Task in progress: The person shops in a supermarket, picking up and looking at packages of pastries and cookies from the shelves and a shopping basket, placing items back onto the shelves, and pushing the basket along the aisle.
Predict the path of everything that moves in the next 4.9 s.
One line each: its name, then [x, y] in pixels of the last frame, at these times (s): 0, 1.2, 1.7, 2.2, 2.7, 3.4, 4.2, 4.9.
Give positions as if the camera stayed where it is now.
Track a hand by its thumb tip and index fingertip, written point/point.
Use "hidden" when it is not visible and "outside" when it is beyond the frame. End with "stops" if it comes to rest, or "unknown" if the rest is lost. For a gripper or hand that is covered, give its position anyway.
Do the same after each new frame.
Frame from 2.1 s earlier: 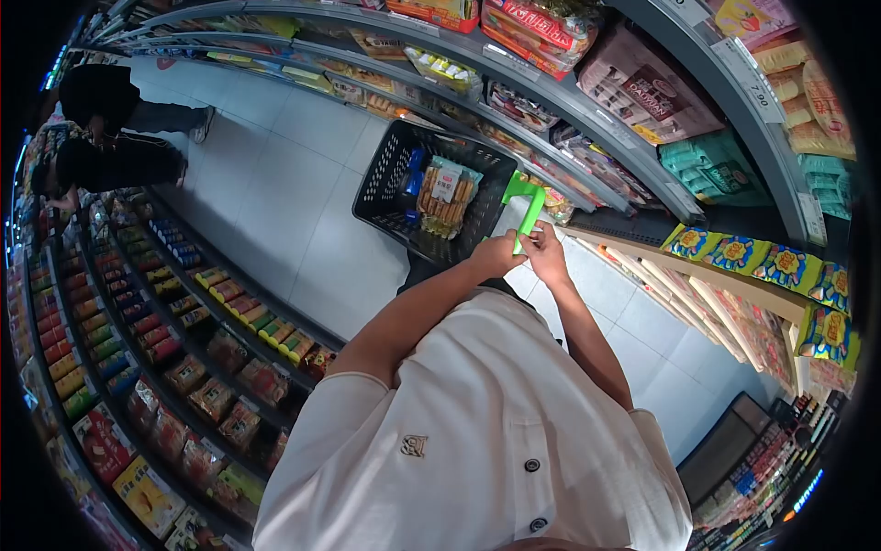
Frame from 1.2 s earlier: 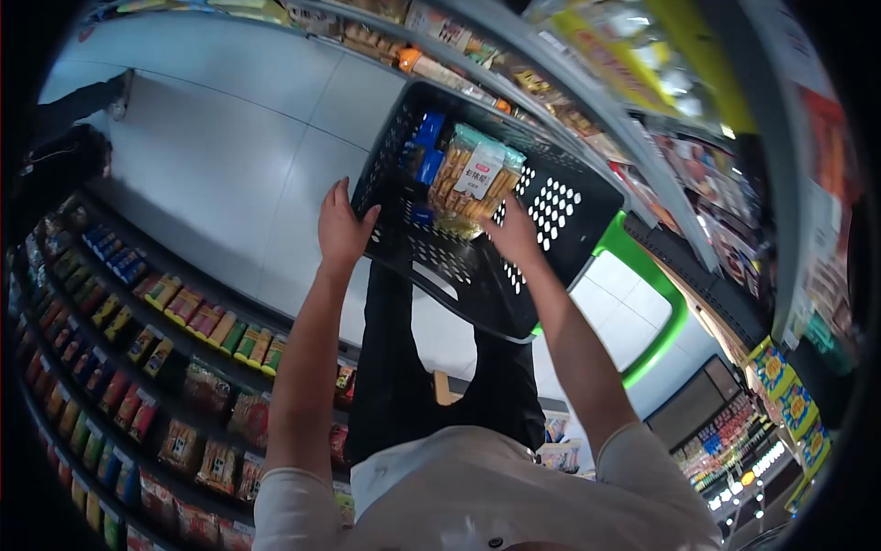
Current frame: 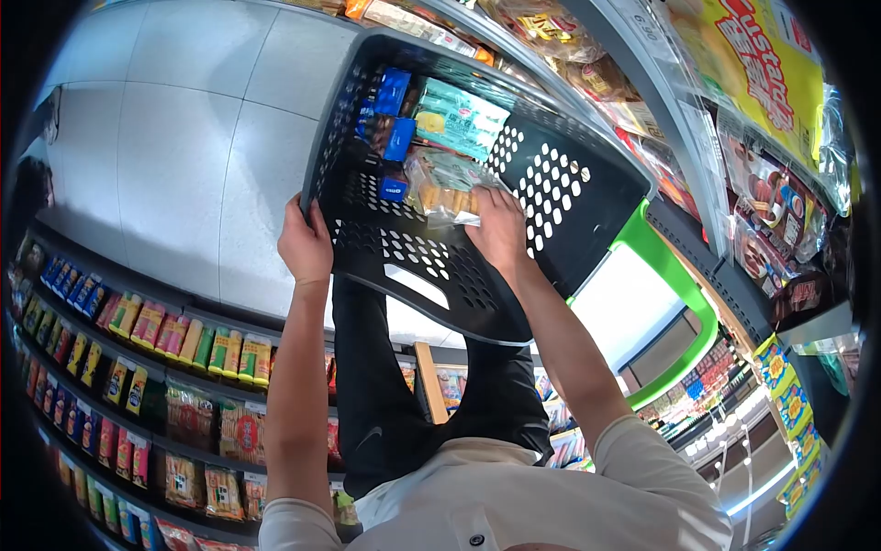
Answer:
teal Swiss roll package: [460, 118] [443, 115] [433, 113] [443, 150] [623, 429] hidden hidden hidden
black shopping basket with green handle: [471, 190] [468, 185] [467, 186] [470, 193] [550, 267] stops
left hand: [313, 202]/[303, 194] [314, 202]/[304, 194] [316, 201]/[305, 194] [318, 211]/[298, 195] [552, 482]/[536, 387] unknown
right hand: [471, 224]/[476, 191] [466, 135]/[475, 140] [449, 120]/[490, 104] [466, 169]/[486, 150] [663, 475]/[671, 422] [731, 537]/[768, 499] unknown

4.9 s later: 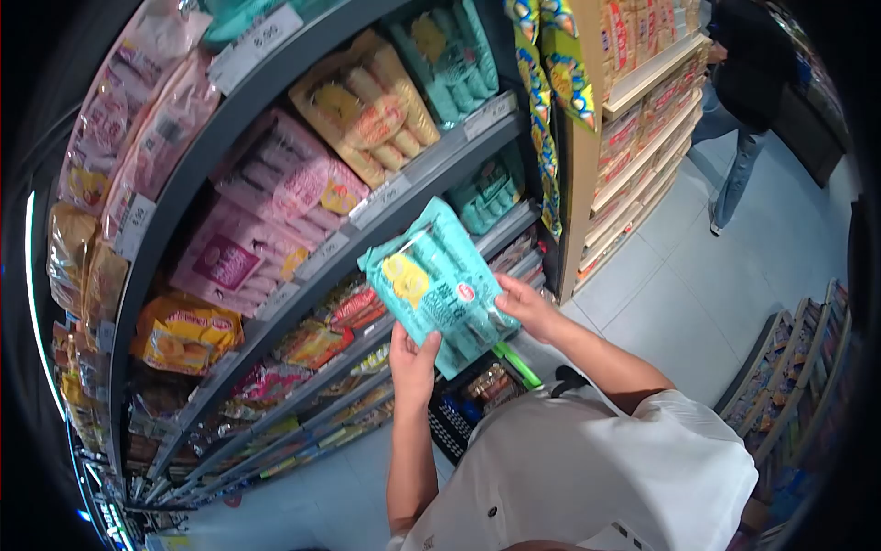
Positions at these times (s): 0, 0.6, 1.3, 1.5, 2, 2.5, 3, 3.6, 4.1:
teal Swiss roll package: [439, 287] [453, 254] [468, 207] [464, 201] [425, 90] [446, 35] [459, 46] [463, 33] [450, 43]
left hand: [436, 332]/[417, 306] [465, 313]/[435, 279] [475, 266]/[453, 232] [471, 262]/[449, 229] [447, 174]/[405, 141] [456, 98]/[417, 72] [471, 99]/[437, 80] [447, 87]/[412, 65] [435, 245]/[401, 208]
right hand: [491, 298]/[477, 278] [512, 295]/[498, 263] [527, 246]/[522, 216] [526, 245]/[527, 208] [515, 266]/[520, 225] [518, 309]/[509, 288] [518, 319]/[508, 308] [471, 109]/[482, 53] [448, 94]/[450, 47]

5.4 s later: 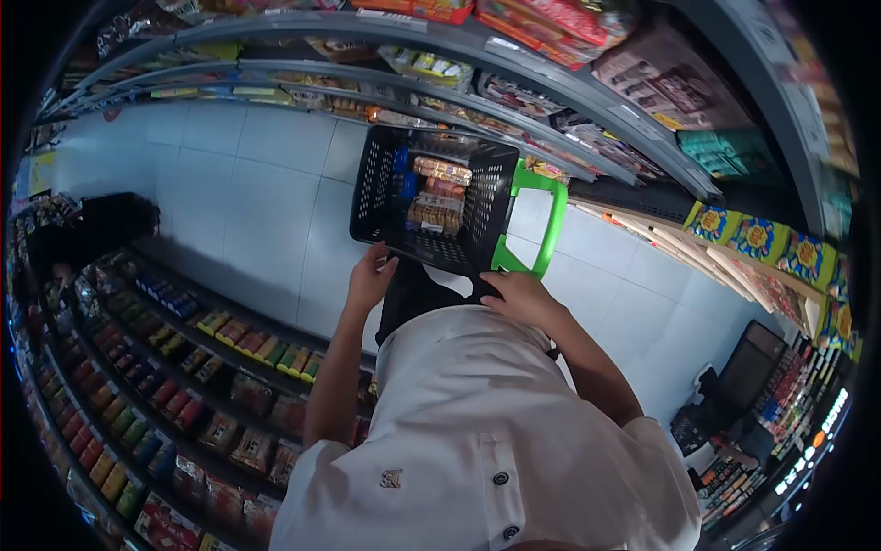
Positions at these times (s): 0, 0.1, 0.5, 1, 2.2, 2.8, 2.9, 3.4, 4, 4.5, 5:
clear pastry pack with white label: [436, 211] [436, 211] [436, 211] [433, 211] [440, 214] [440, 214] [440, 215] [434, 212] [431, 199] [422, 186] [414, 187]
left hand: [395, 260]/[383, 244] [383, 250]/[369, 236] [361, 203]/[343, 188] [361, 202]/[356, 202] unknown
right hand: [486, 300]/[486, 277] [475, 280]/[475, 258] [444, 207]/[451, 200] [434, 199]/[447, 197] [448, 177]/[451, 157] [445, 188]/[453, 186] [441, 191]/[452, 188] [441, 196]/[446, 206] [439, 188]/[458, 188] [425, 187]/[449, 179] [408, 189]/[426, 176]

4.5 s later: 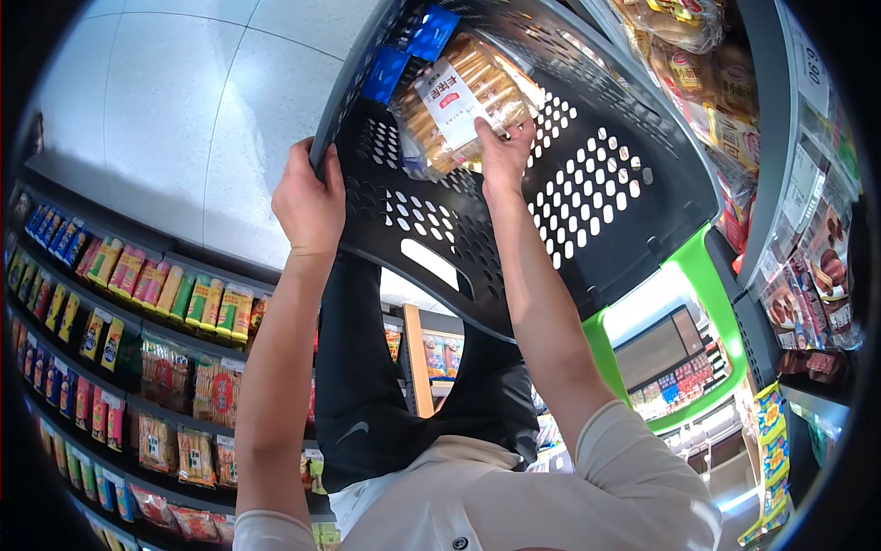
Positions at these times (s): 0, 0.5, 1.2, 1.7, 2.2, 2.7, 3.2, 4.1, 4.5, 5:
clear pastry pack with white label: [460, 103] [443, 101] [416, 89] stops
red pastry bag with gold top: hidden [498, 158] [465, 136] [481, 151] [675, 488] hidden hidden hidden outside hidden
black shopping basket with green handle: [509, 158] [512, 158] [512, 171] [520, 166] [555, 266] stops
left hand: [330, 148]/[314, 144] [333, 147]/[316, 144] [335, 147]/[317, 144] [332, 149]/[317, 139] [521, 370]/[470, 258] outside unknown
right hand: [478, 120]/[524, 114] [437, 110]/[484, 93] [473, 165]/[489, 133] [504, 176]/[507, 165] [724, 449]/[727, 414] [740, 532]/[756, 514] unknown

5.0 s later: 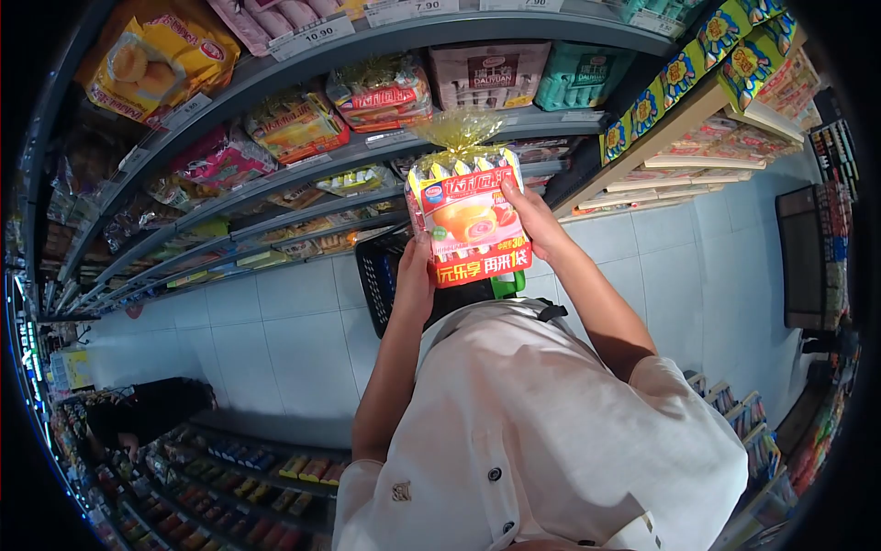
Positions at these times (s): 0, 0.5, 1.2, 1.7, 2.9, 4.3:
red pastry bag with gold top: [469, 211] [456, 240] [407, 177] [378, 99] stops
left hand: [421, 234]/[435, 229] [432, 268]/[432, 263] [378, 221]/[365, 200] [349, 138]/[336, 113] [295, 123]/[289, 116] [344, 114]/[326, 106]
right hand: [504, 182]/[492, 192] [473, 232]/[477, 217] [428, 205]/[438, 151] [403, 128]/[404, 78] [405, 112]/[409, 80] [400, 106]/[421, 91]

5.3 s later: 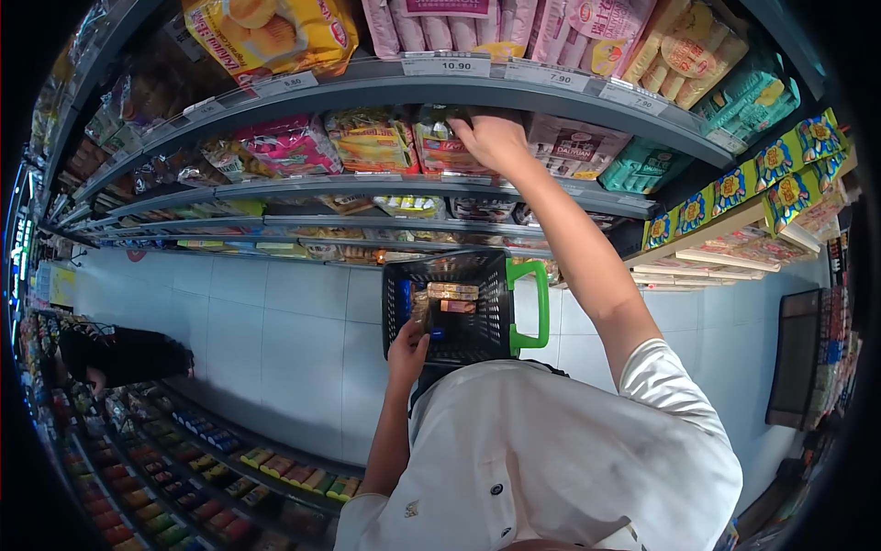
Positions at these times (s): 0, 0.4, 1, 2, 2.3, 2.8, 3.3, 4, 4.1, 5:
pink-brown Swiss roll package: [575, 147] [575, 147] [575, 147] [575, 147] [575, 147] [575, 147] [576, 152] [565, 153] [565, 154] [554, 151]
left hand: [426, 336]/[413, 320] [426, 341]/[414, 326] [432, 351]/[421, 339] [417, 367]/[407, 356] [423, 359]/[412, 347] [428, 365]/[418, 353] [430, 364]/[421, 354] [430, 361]/[420, 350] [430, 359]/[420, 349] [425, 370]/[415, 361]
right hand: [452, 122]/[465, 118] [484, 125]/[487, 112] [532, 279]/[537, 257] [516, 154]/[519, 148] [517, 127]/[503, 130] [528, 142]/[515, 142] [610, 152]/[627, 142] [597, 141]/[601, 130] [596, 139]/[599, 126] [592, 146]/[604, 136]

